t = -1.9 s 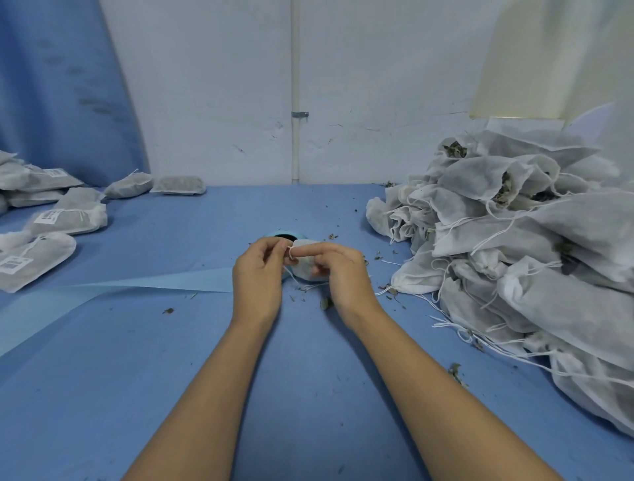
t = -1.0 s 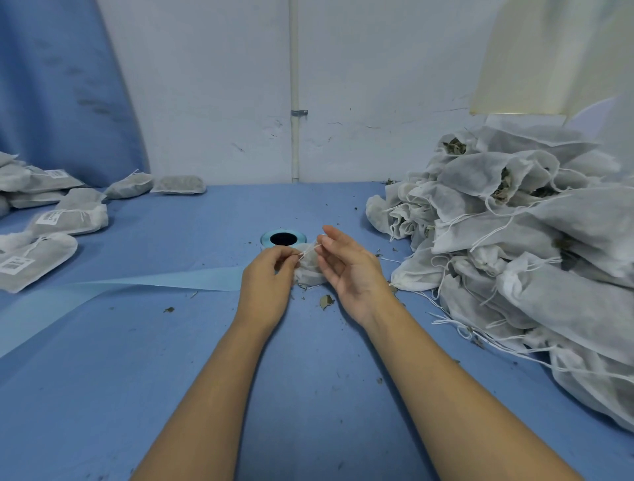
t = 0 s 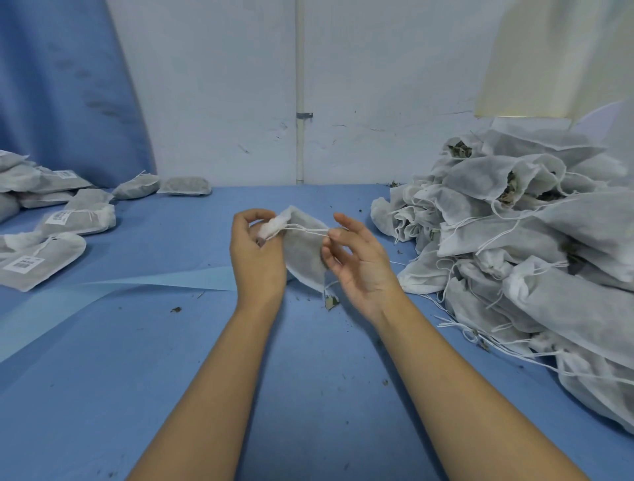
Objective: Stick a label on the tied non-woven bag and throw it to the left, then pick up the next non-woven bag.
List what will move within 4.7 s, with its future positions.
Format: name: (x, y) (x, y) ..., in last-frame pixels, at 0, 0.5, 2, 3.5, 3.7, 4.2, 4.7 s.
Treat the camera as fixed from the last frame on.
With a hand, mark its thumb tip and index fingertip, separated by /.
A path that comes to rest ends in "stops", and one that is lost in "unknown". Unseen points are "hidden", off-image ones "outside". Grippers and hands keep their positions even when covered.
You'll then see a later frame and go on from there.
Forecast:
white non-woven drawstring bag: (302, 246) (285, 246) (282, 272) (269, 273) (267, 263) (261, 252) (266, 247)
white barcode label: hidden hidden hidden (303, 250) (307, 243) (272, 274) (279, 266)
left hand: (278, 223)/(271, 213) (261, 235)/(262, 220) (270, 269)/(262, 276) (259, 268)/(252, 276) (262, 261)/(263, 243) (266, 255)/(265, 242) (270, 244)/(275, 235)
right hand: (327, 233)/(331, 218) (304, 249)/(302, 251) (302, 257)/(314, 238) (305, 250)/(306, 248) (310, 244)/(312, 236) (277, 264)/(288, 226) (265, 259)/(290, 236)

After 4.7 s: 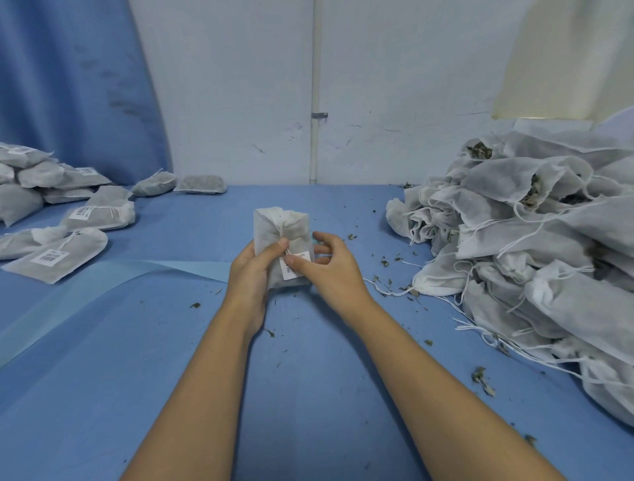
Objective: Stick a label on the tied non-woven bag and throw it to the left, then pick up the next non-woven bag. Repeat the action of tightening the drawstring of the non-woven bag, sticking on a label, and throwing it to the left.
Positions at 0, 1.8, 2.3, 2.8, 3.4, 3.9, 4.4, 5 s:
white non-woven drawstring bag: (282, 246) (114, 217) stops
white non-woven drawstring bag: (441, 275) (441, 275) (438, 267) (384, 259) (345, 242) (346, 240) (347, 237) (339, 232)
white barcode label: (295, 265) (102, 209) stops
left hand: (288, 242)/(293, 234) (412, 266)/(423, 268) (392, 262)/(400, 268) (320, 251)/(336, 249) (323, 266)/(337, 260) (337, 272)/(354, 259) (322, 259)/(325, 267) (327, 246)/(332, 235)

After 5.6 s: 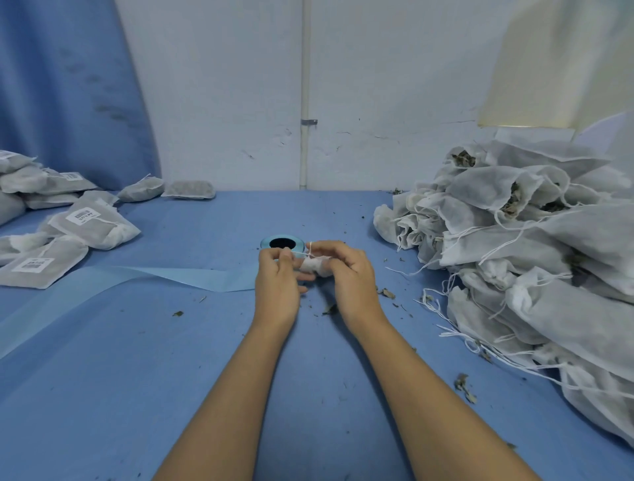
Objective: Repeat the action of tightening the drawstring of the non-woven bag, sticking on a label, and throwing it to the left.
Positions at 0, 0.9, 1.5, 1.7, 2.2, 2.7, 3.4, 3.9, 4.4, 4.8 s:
white non-woven drawstring bag: (316, 265) (310, 272) (310, 274) (306, 265) (275, 248) (274, 247) (263, 263) (272, 282) (260, 279) (262, 279)
blue label roll with trailing backing strip: (282, 246) (282, 246) (282, 246) (282, 246) (282, 246) (282, 246) (282, 246) (282, 246) (270, 248) (266, 248)
left hand: (284, 247)/(293, 252) (282, 251)/(291, 251) (286, 262)/(297, 266) (304, 269)/(305, 268) (243, 222)/(248, 217) (251, 241)/(262, 229) (253, 259)/(245, 265) (254, 264)/(251, 280) (240, 268)/(241, 281) (244, 268)/(244, 283)
right hand: (324, 263)/(305, 247) (318, 257)/(296, 250) (335, 238)/(323, 223) (329, 233)/(324, 222) (298, 250)/(298, 249) (295, 253)/(293, 254) (305, 265)/(314, 244) (288, 264)/(306, 243) (277, 258)/(290, 246) (281, 259)/(292, 259)

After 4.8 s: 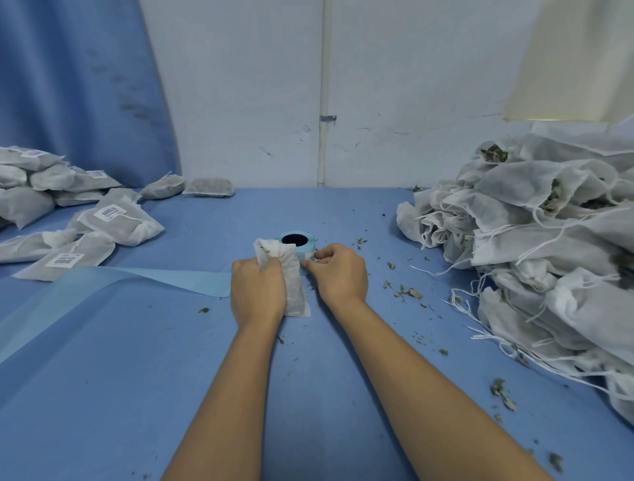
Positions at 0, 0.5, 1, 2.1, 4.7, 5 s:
white non-woven drawstring bag: (287, 277) (289, 278) (287, 277) (285, 255) hidden (71, 216)
white non-woven drawstring bag: hidden hidden hidden hidden (425, 247) (352, 236)
white barcode label: (310, 257) (312, 256) (321, 253) (296, 273) hidden hidden
left hand: (268, 266)/(270, 280) (271, 266)/(269, 281) (269, 267)/(267, 279) (287, 248)/(291, 240) (371, 208)/(376, 215) (340, 240)/(343, 237)
right hand: (304, 257)/(315, 257) (303, 258)/(314, 249) (326, 252)/(326, 248) (286, 266)/(308, 229) (368, 268)/(358, 269) (357, 242)/(336, 243)

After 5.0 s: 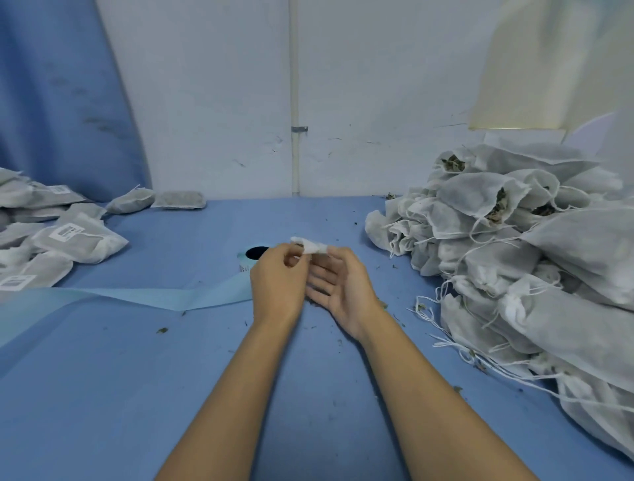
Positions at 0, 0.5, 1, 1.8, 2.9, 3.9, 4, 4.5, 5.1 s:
white non-woven drawstring bag: (315, 248) (334, 260) (333, 264) (327, 266) (323, 254) (347, 254) (344, 256) (337, 258) (344, 255)
left hand: (302, 252)/(306, 249) (311, 272)/(318, 279) (295, 265)/(291, 261) (289, 268)/(302, 269) (298, 270)/(310, 251) (275, 272)/(292, 269) (276, 264)/(289, 251) (304, 275)/(315, 272) (300, 279)/(308, 283)
right hand: (320, 253)/(300, 255) (318, 250)/(313, 256) (312, 257)/(307, 261) (307, 263)/(302, 271) (300, 266)/(296, 270) (322, 253)/(318, 254) (314, 257)/(313, 259) (308, 267)/(304, 276) (317, 259)/(310, 263)

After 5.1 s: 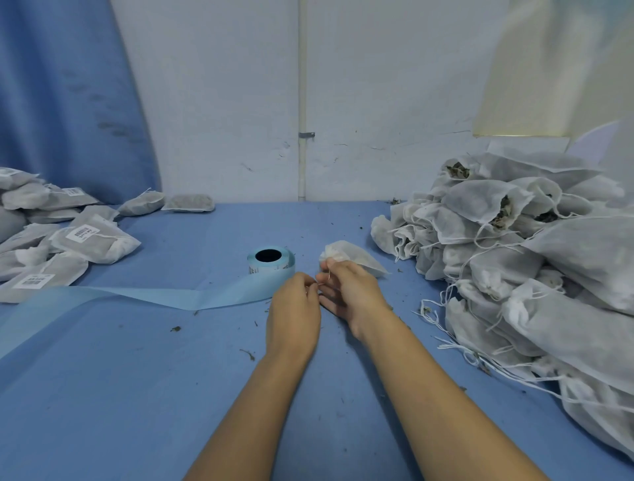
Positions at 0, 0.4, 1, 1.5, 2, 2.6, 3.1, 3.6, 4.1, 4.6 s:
white non-woven drawstring bag: (352, 258) (340, 255) (323, 255) (315, 271) (314, 265) (312, 262) (313, 262) (312, 271) (306, 273) (283, 269)
left hand: (309, 281)/(316, 285) (307, 276)/(308, 285) (319, 277)/(324, 284) (288, 264)/(293, 269) (282, 263)/(292, 265) (289, 269)/(299, 276) (308, 286)/(317, 276) (302, 279)/(305, 278) (292, 284)/(295, 275) (261, 253)/(266, 240)
right hand: (325, 262)/(318, 265) (329, 268)/(336, 286) (340, 273)/(327, 265) (328, 280)/(305, 276) (307, 289)/(283, 283) (322, 290)/(294, 284) (323, 286)/(303, 284) (331, 273)/(315, 264) (317, 265)/(318, 258) (307, 266)/(309, 266)

